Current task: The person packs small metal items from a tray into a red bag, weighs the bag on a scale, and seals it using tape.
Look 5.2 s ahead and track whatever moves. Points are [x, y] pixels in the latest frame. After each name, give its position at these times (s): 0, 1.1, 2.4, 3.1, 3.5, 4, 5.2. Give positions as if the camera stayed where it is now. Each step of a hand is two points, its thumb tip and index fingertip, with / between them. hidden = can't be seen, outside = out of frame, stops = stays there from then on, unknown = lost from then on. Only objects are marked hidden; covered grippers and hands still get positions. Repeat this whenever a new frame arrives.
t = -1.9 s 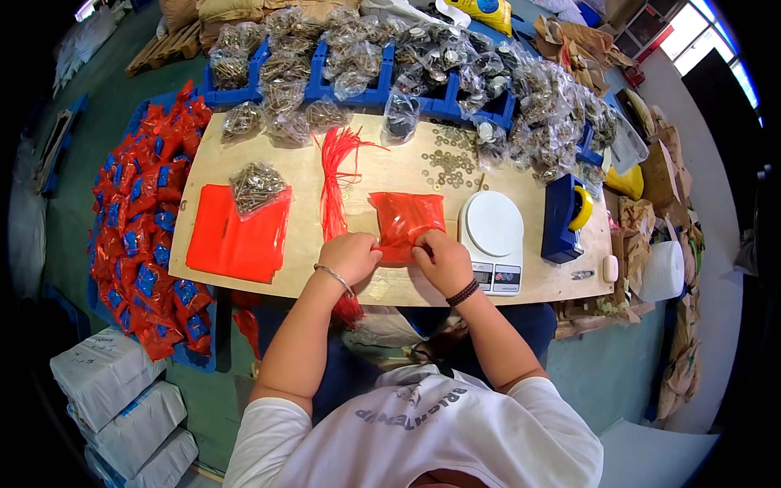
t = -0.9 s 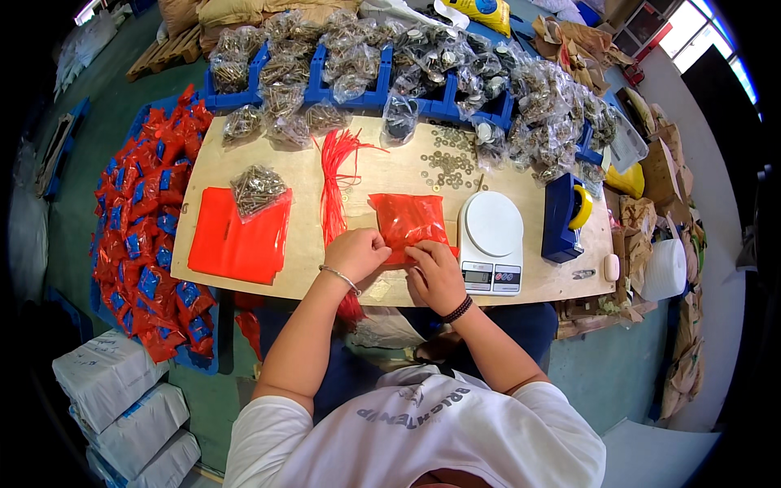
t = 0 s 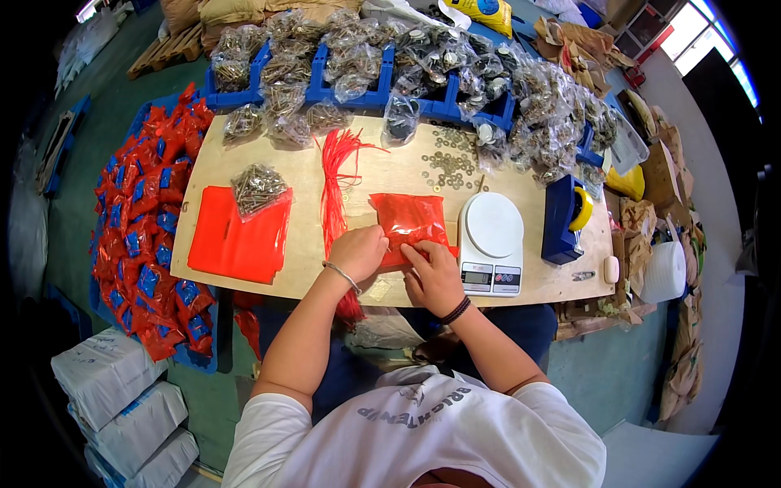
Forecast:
strip of clear tape: hidden hidden hidden [564, 264] [556, 258] [398, 263] [393, 267]
left hand: [386, 240]/[376, 244] [393, 246]/[373, 249] [386, 259]/[371, 253] [385, 259]/[370, 254] [387, 258]/[372, 255] [380, 249]/[373, 245] [399, 244]/[377, 234]
right hand: [411, 272]/[406, 247] [423, 244]/[424, 215] [577, 246]/[576, 245] [566, 266]/[562, 271] [549, 259]/[549, 267] [424, 277]/[411, 263] [406, 289]/[398, 265]

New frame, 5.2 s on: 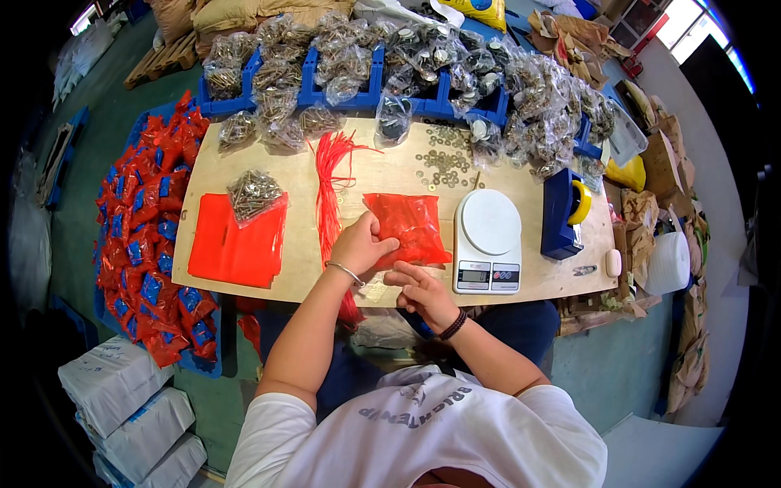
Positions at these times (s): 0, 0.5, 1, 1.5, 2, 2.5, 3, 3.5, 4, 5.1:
filled red plastic bag: [406, 227] [406, 226] [406, 227] [405, 228] [405, 227] [403, 228] [403, 228] [402, 228] [405, 229] [394, 251]
left hand: [395, 245]/[373, 235] [376, 258]/[369, 242] [373, 264]/[370, 247] [373, 265]/[367, 250] [384, 248]/[371, 251] [385, 250]/[372, 252] [385, 249]/[372, 250] [385, 251]/[372, 250] [382, 250]/[371, 249] [387, 249]/[382, 222]
right hand: [404, 289]/[395, 265] [416, 293]/[406, 275] [392, 278]/[382, 265] [406, 295]/[402, 275] [441, 242]/[444, 224] [428, 243]/[439, 234] [427, 247]/[440, 229] [430, 242]/[436, 228] [413, 206]/[408, 190] [416, 342]/[414, 334]

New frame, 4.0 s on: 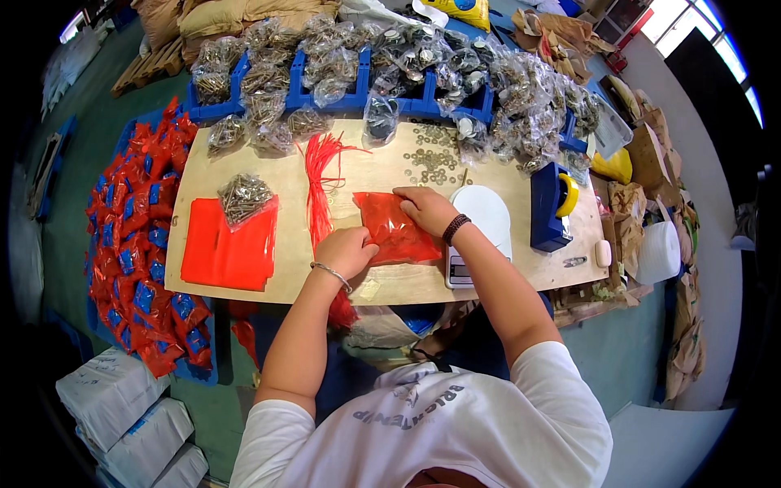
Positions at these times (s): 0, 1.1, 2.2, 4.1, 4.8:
filled red plastic bag: [395, 228] [385, 250] [384, 247] [384, 236] [384, 236]
left hand: [373, 250]/[362, 249] [378, 248]/[372, 222] [406, 243]/[394, 205] [414, 264]/[411, 251] [415, 258]/[410, 243]
right hand: [402, 205]/[397, 190] [411, 341]/[409, 332] [397, 320]/[398, 313] [422, 267]/[421, 250] [431, 252]/[432, 242]

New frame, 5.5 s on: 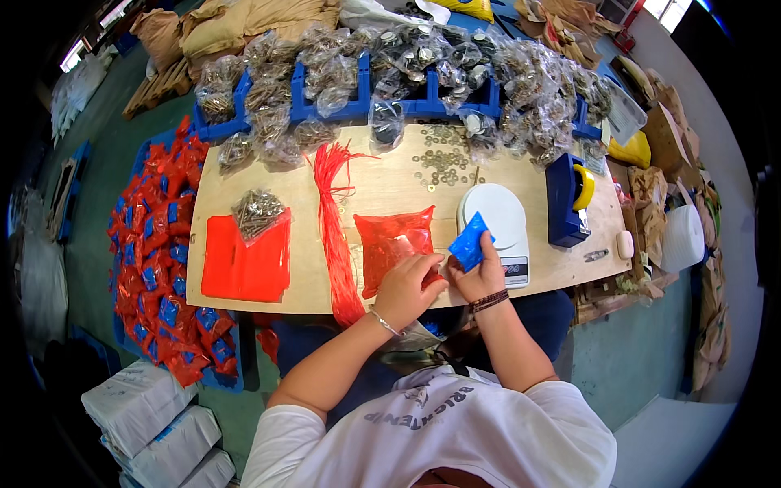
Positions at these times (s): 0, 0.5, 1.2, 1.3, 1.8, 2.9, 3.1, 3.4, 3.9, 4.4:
filled red plastic bag: [395, 249] [397, 245] [402, 250] [404, 251] [406, 247] [424, 252] stops
small blue packet: [469, 242] [461, 247] [406, 246] [413, 246] [410, 245] [433, 248] stops
strip of clear tape: hidden hidden hidden hidden hidden hidden [571, 259] [540, 299] [536, 277] [461, 238]
left hand: [441, 280]/[437, 259] [428, 275]/[415, 241] [399, 238]/[395, 221] [415, 256]/[410, 228] [424, 278]/[420, 232] [550, 207]/[554, 232] [536, 200]/[545, 231] [552, 214]/[545, 231] [550, 233]/[543, 228] [419, 222]/[390, 204]
right hand: [485, 232]/[472, 231] [472, 242]/[468, 230] [424, 277]/[425, 245] [451, 274]/[454, 248] [575, 242]/[586, 229] [562, 218]/[561, 223] [558, 277]/[562, 287] [540, 329]/[542, 333] [526, 325]/[528, 325] [504, 287]/[497, 257]

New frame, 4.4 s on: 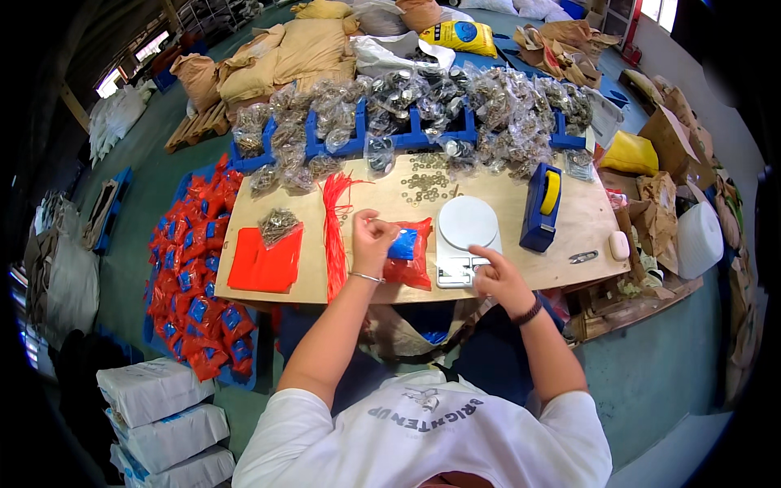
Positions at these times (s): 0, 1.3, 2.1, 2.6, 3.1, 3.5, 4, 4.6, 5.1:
strip of clear tape: [433, 239] [383, 242] [416, 229] hidden hidden hidden [413, 222] [416, 230] [419, 239]
left hand: [398, 227]/[377, 214] [353, 268]/[340, 256] [356, 244]/[344, 233] [319, 199]/[315, 199] [310, 200]/[310, 199] [313, 181]/[311, 182] [396, 230]/[402, 218] [396, 245]/[413, 237] [394, 240]/[413, 233]
right hand: [473, 281]/[468, 255] [431, 233]/[422, 229] [433, 234]/[424, 231] [428, 229]/[421, 227] [424, 231]/[417, 228] [424, 229]/[417, 227] [426, 227]/[418, 224] [425, 231]/[420, 229] [435, 253]/[434, 240]

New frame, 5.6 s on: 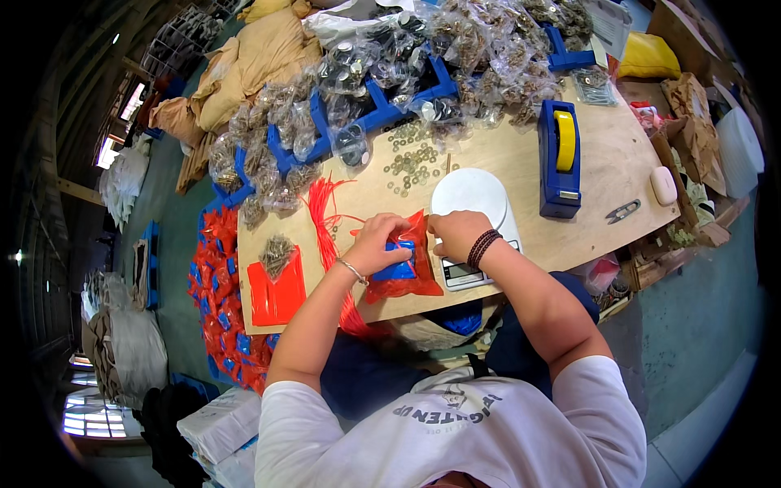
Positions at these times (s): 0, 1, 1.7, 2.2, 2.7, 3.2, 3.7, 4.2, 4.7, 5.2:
filled red plastic bag: [400, 259] [399, 260] [384, 269] [390, 262] [386, 250] [393, 248] [390, 249] [389, 252] stops
small blue packet: [394, 261] [406, 273] [407, 279] [408, 283] [387, 250] [396, 248] [394, 248] stops
strip of clear tape: hidden hidden hidden hidden hidden hidden hidden hidden [586, 206] [404, 232]
left hand: [407, 253]/[408, 225] [404, 214]/[399, 221] [381, 242]/[380, 245] [386, 231]/[386, 237] [399, 268]/[394, 251] [421, 268]/[410, 239] [407, 268]/[390, 231] [386, 260]/[365, 231] [379, 257]/[360, 230] [362, 249]/[360, 233]
right hand: [441, 247]/[439, 230] [433, 248]/[435, 222] [407, 271]/[399, 225] [408, 261]/[404, 220] [472, 168]/[456, 164] [553, 191]/[549, 201] [605, 175]/[606, 181] [600, 169]/[601, 174] [582, 208]/[584, 212] [456, 220]/[460, 221]

